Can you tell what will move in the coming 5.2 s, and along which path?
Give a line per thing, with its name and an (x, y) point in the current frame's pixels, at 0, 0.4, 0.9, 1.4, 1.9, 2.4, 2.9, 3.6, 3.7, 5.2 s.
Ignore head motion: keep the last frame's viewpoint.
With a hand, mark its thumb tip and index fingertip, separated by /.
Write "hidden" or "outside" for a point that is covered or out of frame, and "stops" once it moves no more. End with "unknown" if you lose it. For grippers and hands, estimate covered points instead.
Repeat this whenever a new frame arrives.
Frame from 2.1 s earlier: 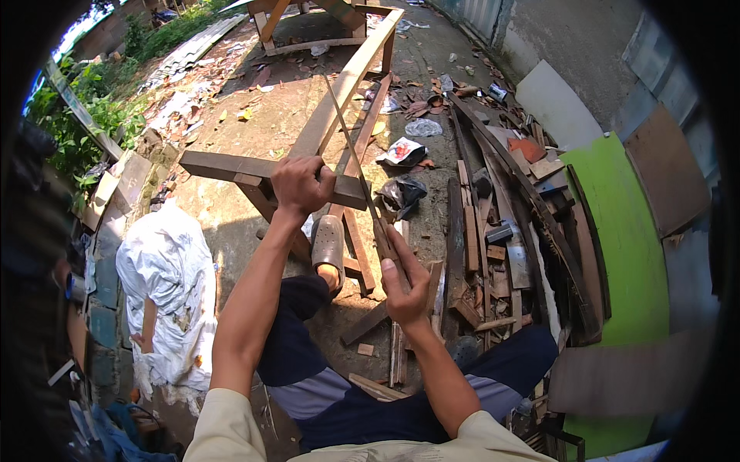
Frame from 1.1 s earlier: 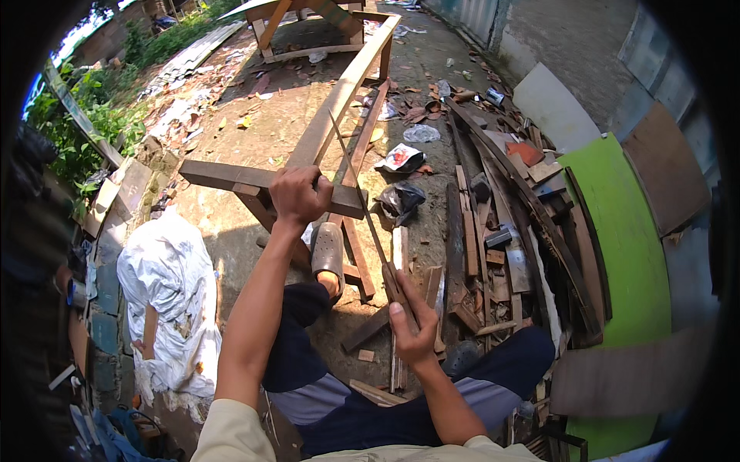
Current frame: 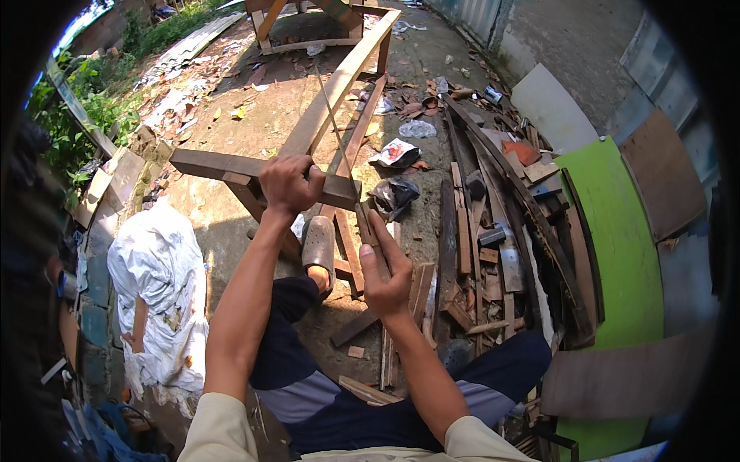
hand saw with wooden handle: (351, 180) (376, 244) (382, 270) (381, 270) (386, 266) (383, 267) (388, 285) (362, 239) (362, 217) (375, 244)
right hand: (373, 264)/(381, 227) (395, 322)/(400, 287) (406, 358)/(411, 326) (405, 360)/(410, 326) (412, 356)/(416, 322) (405, 357)/(412, 322) (411, 376)/(421, 342) (394, 355)/(405, 321) (384, 327)/(396, 293) (402, 334)/(410, 297)

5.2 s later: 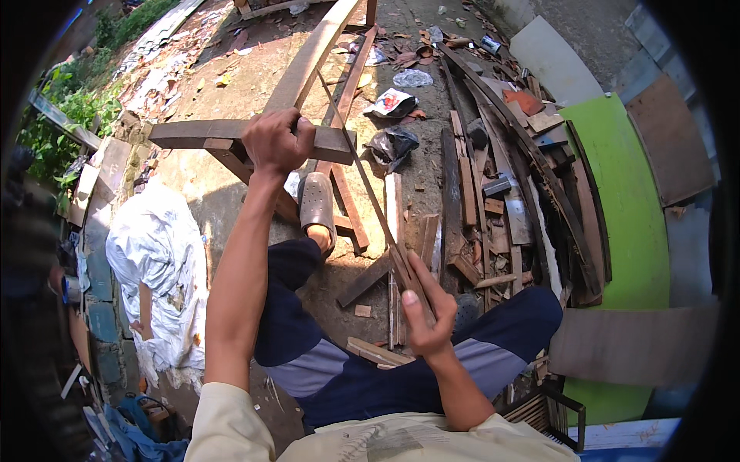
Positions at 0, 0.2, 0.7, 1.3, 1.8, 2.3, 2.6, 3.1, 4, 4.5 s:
hand saw with wooden handle: (372, 199) (352, 156) (351, 144) (362, 180) (446, 255) (459, 237) (444, 235) (432, 243) (401, 230) (389, 248)
left hand: (302, 120)/(297, 120) (302, 119)/(297, 120) (305, 122)/(298, 124) (306, 123)/(297, 127) (344, 127)/(322, 111) (383, 163)/(358, 120) (366, 180)/(339, 138) (340, 126)/(317, 113) (319, 111)/(310, 123) (317, 112)/(307, 120)
right hand: (408, 296)/(414, 254) (383, 248)/(390, 207) (383, 239)/(390, 201) (395, 278)/(402, 239) (471, 353)/(476, 322) (474, 291)/(480, 267) (459, 295)/(462, 272) (453, 308)/(456, 282) (436, 342)/(449, 295) (409, 376)/(441, 310)

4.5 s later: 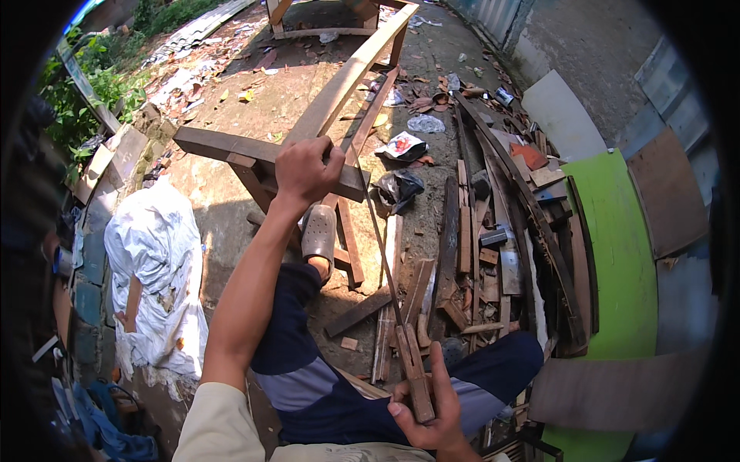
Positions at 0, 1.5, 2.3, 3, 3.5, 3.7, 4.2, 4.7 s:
hand saw with wooden handle: (388, 283) (390, 265) (395, 306) (378, 236) (382, 237) (371, 209) (367, 208) (365, 198)
left hand: (338, 148)/(327, 153) (331, 145)/(319, 151) (322, 152)/(311, 158) (329, 144)/(317, 149) stops
right hand: (394, 402)/(430, 345) (391, 362)/(424, 305) (394, 401)/(428, 345) (391, 326)/(412, 279) (391, 332)/(411, 285) (380, 295)/(398, 252) (382, 306)/(400, 262) (377, 290)/(395, 246)

